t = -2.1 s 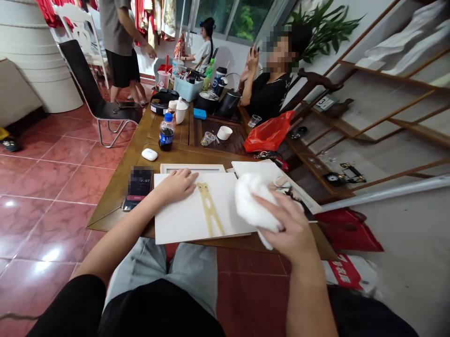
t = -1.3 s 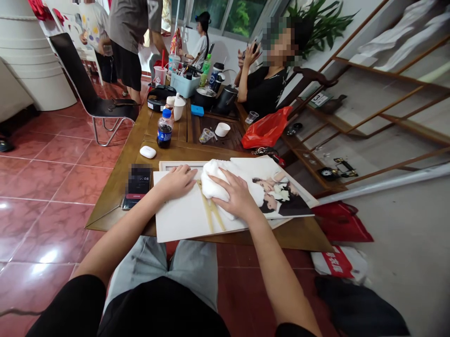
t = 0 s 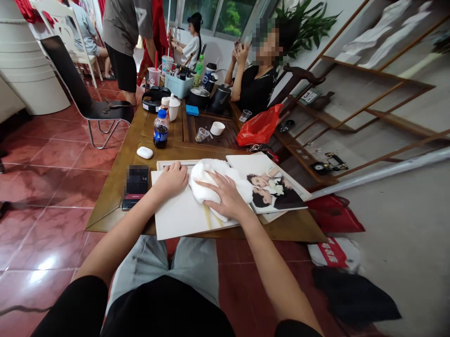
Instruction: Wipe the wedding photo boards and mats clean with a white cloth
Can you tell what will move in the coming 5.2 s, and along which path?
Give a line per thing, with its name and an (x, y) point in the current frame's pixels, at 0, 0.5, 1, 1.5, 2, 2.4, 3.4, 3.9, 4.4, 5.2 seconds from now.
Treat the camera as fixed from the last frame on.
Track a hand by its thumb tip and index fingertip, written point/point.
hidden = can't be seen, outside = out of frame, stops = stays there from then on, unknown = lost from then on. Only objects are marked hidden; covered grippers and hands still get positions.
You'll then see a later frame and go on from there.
white cloth: (212, 184) (226, 213) (214, 184) (226, 193) (233, 199) (224, 181) (220, 180) (215, 190) (221, 211) (207, 187)
right hand: (202, 201)/(196, 182) (213, 239)/(204, 214) (204, 199)/(200, 179) (215, 205)/(213, 188) (219, 210)/(217, 191) (210, 186)/(212, 170) (208, 188)/(206, 173) (206, 210)/(197, 193) (212, 237)/(200, 214) (194, 202)/(188, 184)

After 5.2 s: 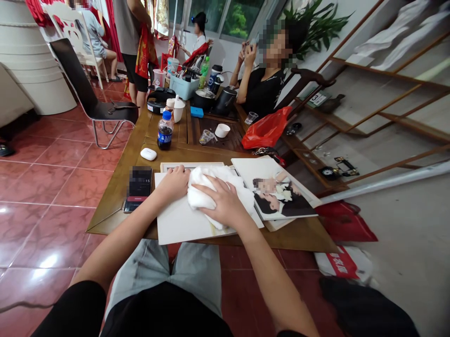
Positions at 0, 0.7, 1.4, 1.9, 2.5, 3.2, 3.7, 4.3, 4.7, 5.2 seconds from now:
white cloth: (211, 191) (217, 186) (227, 200) (230, 195) (232, 193) (228, 184) (228, 186) (242, 219) (231, 189) (236, 199)
right hand: (198, 206)/(192, 187) (206, 200)/(203, 183) (215, 210)/(211, 191) (216, 204)/(215, 186) (220, 202)/(219, 186) (214, 190)/(217, 176) (215, 192)/(216, 179) (232, 229)/(227, 214) (218, 195)/(218, 180) (221, 204)/(223, 189)

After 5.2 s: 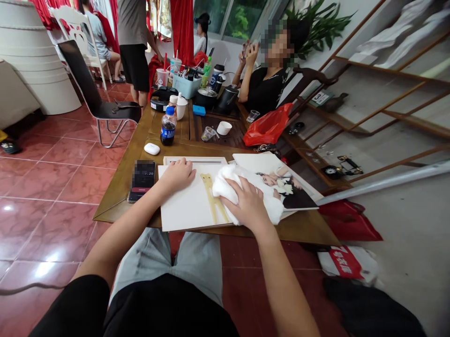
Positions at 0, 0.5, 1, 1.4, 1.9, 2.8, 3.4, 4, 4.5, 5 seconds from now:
white cloth: (237, 191) (237, 187) (240, 192) (241, 195) (221, 174) (219, 209) (203, 207) (242, 207) (227, 172) (244, 208)
right hand: (222, 196)/(224, 181) (221, 190)/(224, 176) (224, 196)/(226, 182) (225, 200)/(226, 185) (208, 178)/(204, 166) (206, 230)/(195, 207) (182, 242)/(177, 211) (231, 214)/(228, 198) (215, 176)/(215, 163) (230, 216)/(227, 199)

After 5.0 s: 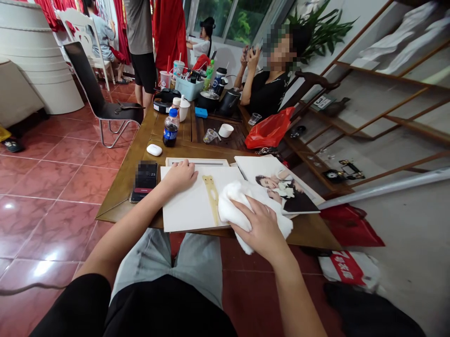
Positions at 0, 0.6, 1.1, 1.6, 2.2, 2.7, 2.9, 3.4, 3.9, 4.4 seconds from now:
white cloth: (245, 210) (219, 173) (228, 203) (220, 210) (211, 208) (214, 195) (212, 182) (221, 188) (233, 198) (230, 179)
right hand: (231, 218)/(229, 201) (209, 175)/(205, 164) (217, 218)/(209, 199) (205, 235)/(195, 210) (191, 237)/(187, 209) (200, 208)/(197, 189) (201, 191)/(197, 176) (208, 201)/(204, 182) (221, 209)/(217, 190) (218, 187)/(217, 172)

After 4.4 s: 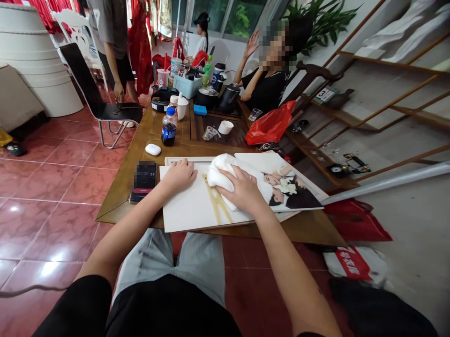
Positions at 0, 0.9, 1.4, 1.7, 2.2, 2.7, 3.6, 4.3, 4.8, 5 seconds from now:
white cloth: (230, 177) (237, 173) (252, 201) (251, 209) (214, 208) (206, 209) (220, 198) (235, 184) (222, 174) (214, 173)
right hand: (217, 185)/(217, 170) (222, 175)/(225, 163) (238, 207)/(238, 190) (237, 216)/(234, 198) (193, 235)/(187, 207) (186, 240)/(181, 210) (202, 212)/(197, 191) (223, 191)/(223, 177) (210, 179)/(205, 167) (202, 183)/(196, 169)

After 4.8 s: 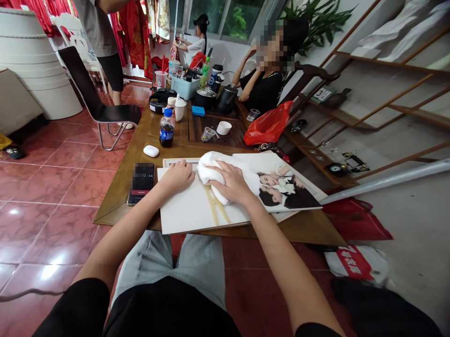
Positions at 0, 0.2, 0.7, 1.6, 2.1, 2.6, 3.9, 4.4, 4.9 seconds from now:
white cloth: (220, 175) (212, 174) (232, 172) (242, 207) (231, 209) (216, 178) (222, 202) (218, 199) (212, 202)
right hand: (208, 180)/(203, 168) (200, 184)/(194, 171) (219, 175)/(219, 164) (229, 223)/(222, 203) (217, 229)/(208, 206) (202, 188)/(200, 171) (207, 222)/(199, 201) (201, 224)/(192, 202) (190, 222)/(185, 199)

